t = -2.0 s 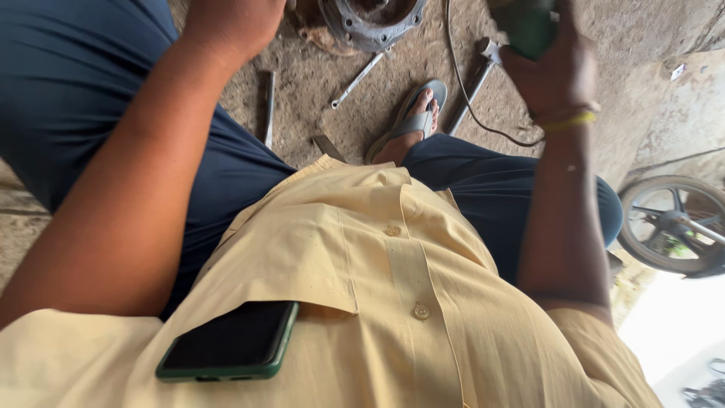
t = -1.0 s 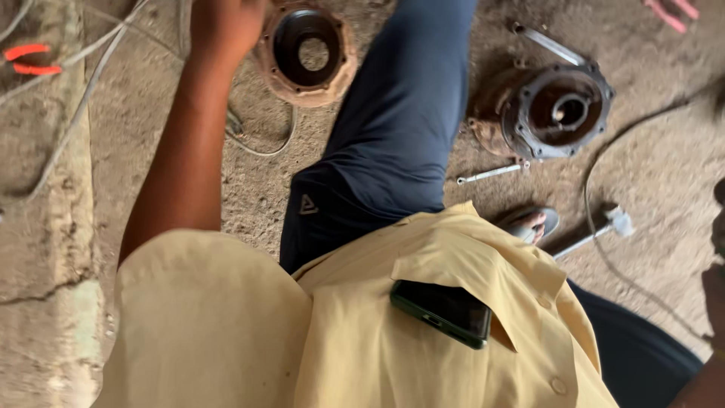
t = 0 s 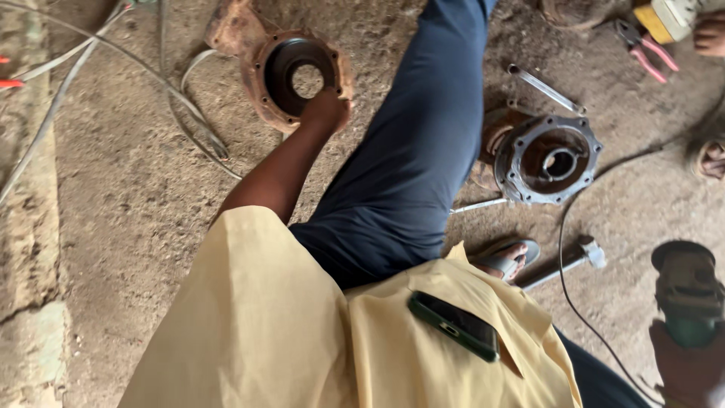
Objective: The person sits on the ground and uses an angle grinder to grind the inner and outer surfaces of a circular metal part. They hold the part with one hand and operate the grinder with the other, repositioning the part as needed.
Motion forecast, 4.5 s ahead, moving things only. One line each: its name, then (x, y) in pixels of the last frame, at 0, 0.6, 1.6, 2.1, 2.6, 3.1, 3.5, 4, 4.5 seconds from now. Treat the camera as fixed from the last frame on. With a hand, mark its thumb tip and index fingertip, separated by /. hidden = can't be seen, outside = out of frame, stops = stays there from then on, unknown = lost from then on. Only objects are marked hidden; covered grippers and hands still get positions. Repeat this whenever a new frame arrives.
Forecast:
green angle grinder: (688, 297) (676, 297) (644, 284) (665, 287) (686, 293) (709, 311) (723, 306) (720, 306) outside
circular metal cover plate with bolt lugs: (554, 160) (554, 160) (532, 145) (554, 143) (652, 142) outside outside outside outside
rusty flanged housing with dark bore: (300, 79) (362, 122) (496, 150) stops
left hand: (350, 101)/(337, 94) (337, 104)/(331, 100) (504, 111)/(484, 105) (505, 116)/(490, 116) (605, 96)/(590, 83) outside (649, 54)/(678, 29) (714, 12)/outside (541, 41)/(522, 36)
right hand: (651, 325)/(695, 331) (638, 316)/(688, 316) (630, 316)/(665, 296) (652, 323)/(692, 302) (674, 335)/(715, 313) (701, 351)/outside (705, 344)/outside (706, 344)/outside (720, 338)/outside

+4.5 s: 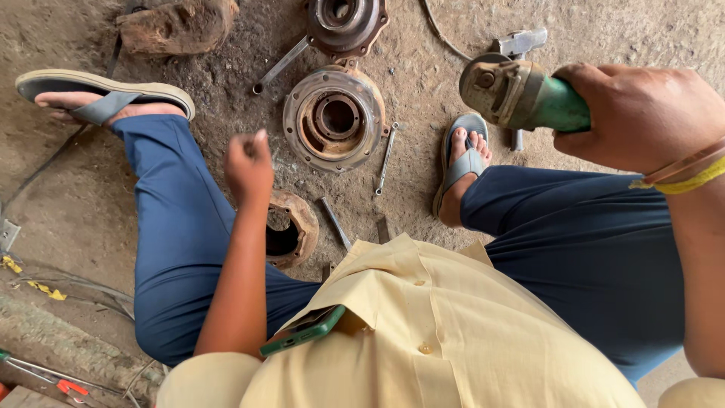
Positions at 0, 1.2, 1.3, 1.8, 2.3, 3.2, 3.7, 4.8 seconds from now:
green angle grinder: (532, 97) (536, 110) (536, 111) (498, 116) (495, 114) (408, 131) (406, 129) (412, 135)
circular metal cover plate with bolt lugs: (344, 18) (319, 39) (318, 54) (316, 133) (327, 142) (335, 145) stops
left hand: (262, 135)/(255, 144) (291, 6)/(253, 5) (285, 23)/(247, 23) (292, 122)/(270, 135) (309, 141)/(287, 160) (349, 179)/(291, 137) stops
right hand: (564, 132)/(565, 76) (570, 151)/(569, 87) (569, 149)/(570, 88) (532, 144)/(530, 107) (523, 147)/(526, 103) (414, 166)/(430, 130) (412, 164)/(427, 131) (409, 167)/(431, 137)

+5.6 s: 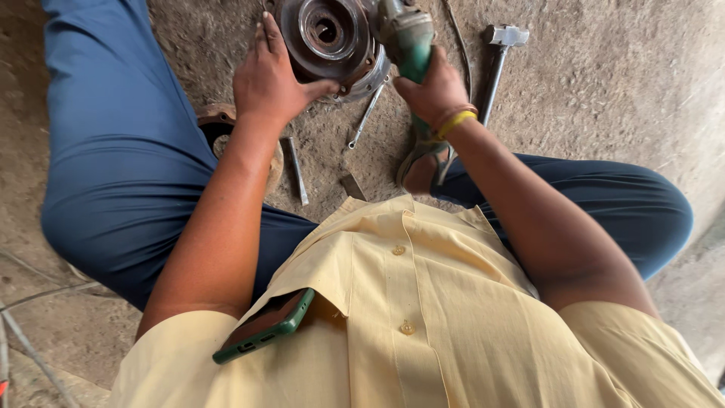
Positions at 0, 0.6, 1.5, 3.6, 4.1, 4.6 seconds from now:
green angle grinder: (408, 39) outside outside (413, 30) outside (407, 24)
circular metal cover plate with bolt lugs: (325, 34) (308, 18) outside hidden (340, 2) outside
left hand: (329, 85)/(261, 13) (297, 7)/(254, 8) outside/(252, 10) unknown
right hand: (399, 82)/(428, 54) (466, 30)/outside (439, 42)/outside (411, 72)/(444, 25) (402, 24)/outside (407, 69)/(434, 30)

